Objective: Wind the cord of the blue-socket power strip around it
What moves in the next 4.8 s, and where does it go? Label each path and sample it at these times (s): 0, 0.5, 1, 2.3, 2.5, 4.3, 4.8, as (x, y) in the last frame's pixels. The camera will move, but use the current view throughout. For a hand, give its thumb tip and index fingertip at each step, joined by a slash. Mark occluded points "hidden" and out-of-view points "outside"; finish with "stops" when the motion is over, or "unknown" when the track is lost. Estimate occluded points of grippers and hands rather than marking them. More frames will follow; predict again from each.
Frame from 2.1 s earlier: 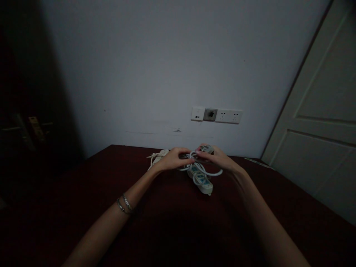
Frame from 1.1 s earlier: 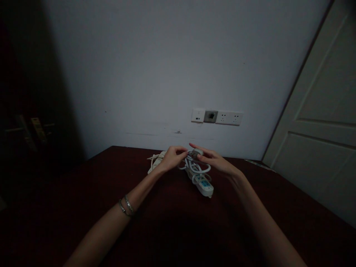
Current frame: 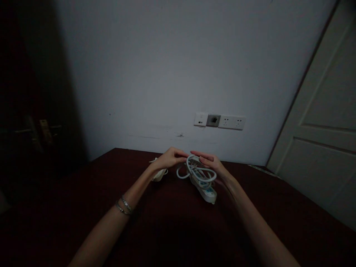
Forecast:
left hand: (188, 160)/(192, 159) (186, 163)/(191, 165) (184, 162)/(187, 164) (180, 152)/(181, 153) (187, 151)/(187, 151) unknown
right hand: (198, 159)/(192, 153) (197, 172)/(191, 164) (193, 168)/(194, 165) (192, 172)/(190, 170) (194, 163)/(192, 158) (204, 151)/(200, 148) (208, 148)/(203, 145)

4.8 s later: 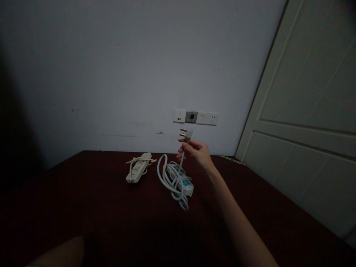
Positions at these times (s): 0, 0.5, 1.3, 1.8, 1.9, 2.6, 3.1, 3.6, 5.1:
right hand: (183, 144)/(179, 142) (191, 136)/(187, 136) (204, 136)/(203, 141) (203, 136)/(204, 140) (199, 135)/(200, 139) (215, 137)/(217, 141) (219, 134)/(221, 142) (208, 134)/(208, 138) unknown

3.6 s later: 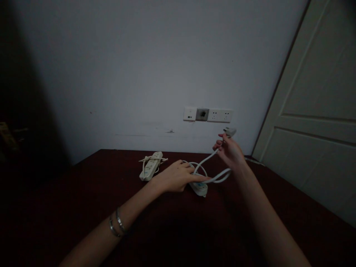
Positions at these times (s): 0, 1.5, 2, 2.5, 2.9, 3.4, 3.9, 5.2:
left hand: (188, 183)/(211, 180) (171, 158)/(170, 156) (173, 153)/(173, 152) (180, 154)/(181, 153) (176, 154)/(178, 153) (179, 163)/(185, 172) (195, 191)/(194, 191) (196, 178)/(189, 165)

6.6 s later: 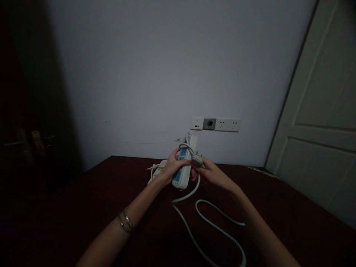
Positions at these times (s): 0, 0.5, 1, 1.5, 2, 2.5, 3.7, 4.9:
white power strip with blue sockets and cord: (185, 162) (180, 161) (181, 162) (182, 171) (183, 174) (185, 173) (186, 177) (188, 178)
left hand: (191, 161)/(185, 149) (184, 163)/(181, 147) (187, 167)/(182, 151) (190, 164)/(184, 153) (184, 160)/(184, 157) (187, 164)/(188, 156) (191, 168)/(188, 160) (191, 166)/(190, 160)
right hand: (192, 166)/(192, 167) (203, 165)/(201, 166) (204, 165)/(204, 171) (203, 165)/(202, 169) (195, 176)/(191, 165) (193, 180)/(193, 177) (193, 170)/(195, 169) (194, 167)/(198, 166)

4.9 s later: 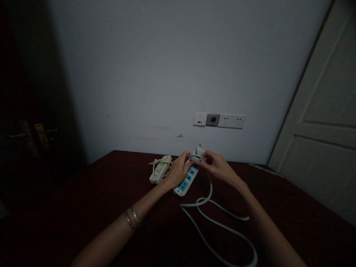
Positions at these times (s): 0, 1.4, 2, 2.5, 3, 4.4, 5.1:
left hand: (193, 161)/(193, 155) (191, 163)/(187, 163) (192, 163)/(186, 163) (189, 161)/(186, 162) (192, 165)/(189, 163) (192, 169)/(195, 168) (192, 169)/(194, 168)
right hand: (197, 162)/(201, 161) (196, 164)/(197, 162) (195, 163)/(195, 161) (193, 161)/(195, 159) (196, 160)/(197, 158) (196, 163)/(195, 157) (193, 162)/(191, 161)

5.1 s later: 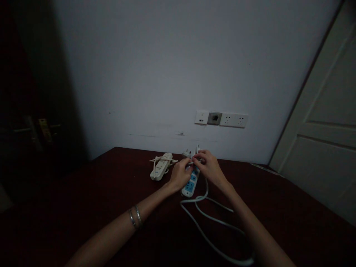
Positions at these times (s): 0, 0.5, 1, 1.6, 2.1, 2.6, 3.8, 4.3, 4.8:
white power strip with blue sockets and cord: (192, 174) (189, 162) (190, 164) (187, 170) (181, 181) (180, 178) (182, 184) (182, 191) (172, 186)
left hand: (192, 167)/(195, 165) (191, 166)/(195, 163) (192, 169)/(199, 162) (189, 175)/(201, 170) (184, 178)/(198, 179) (187, 173)/(198, 171) (188, 179)/(199, 179) (189, 189)/(204, 190) (178, 183)/(190, 183)
right hand: (194, 159)/(192, 159) (197, 157)/(194, 156) (195, 156)/(194, 155) (212, 144)/(210, 144) unknown

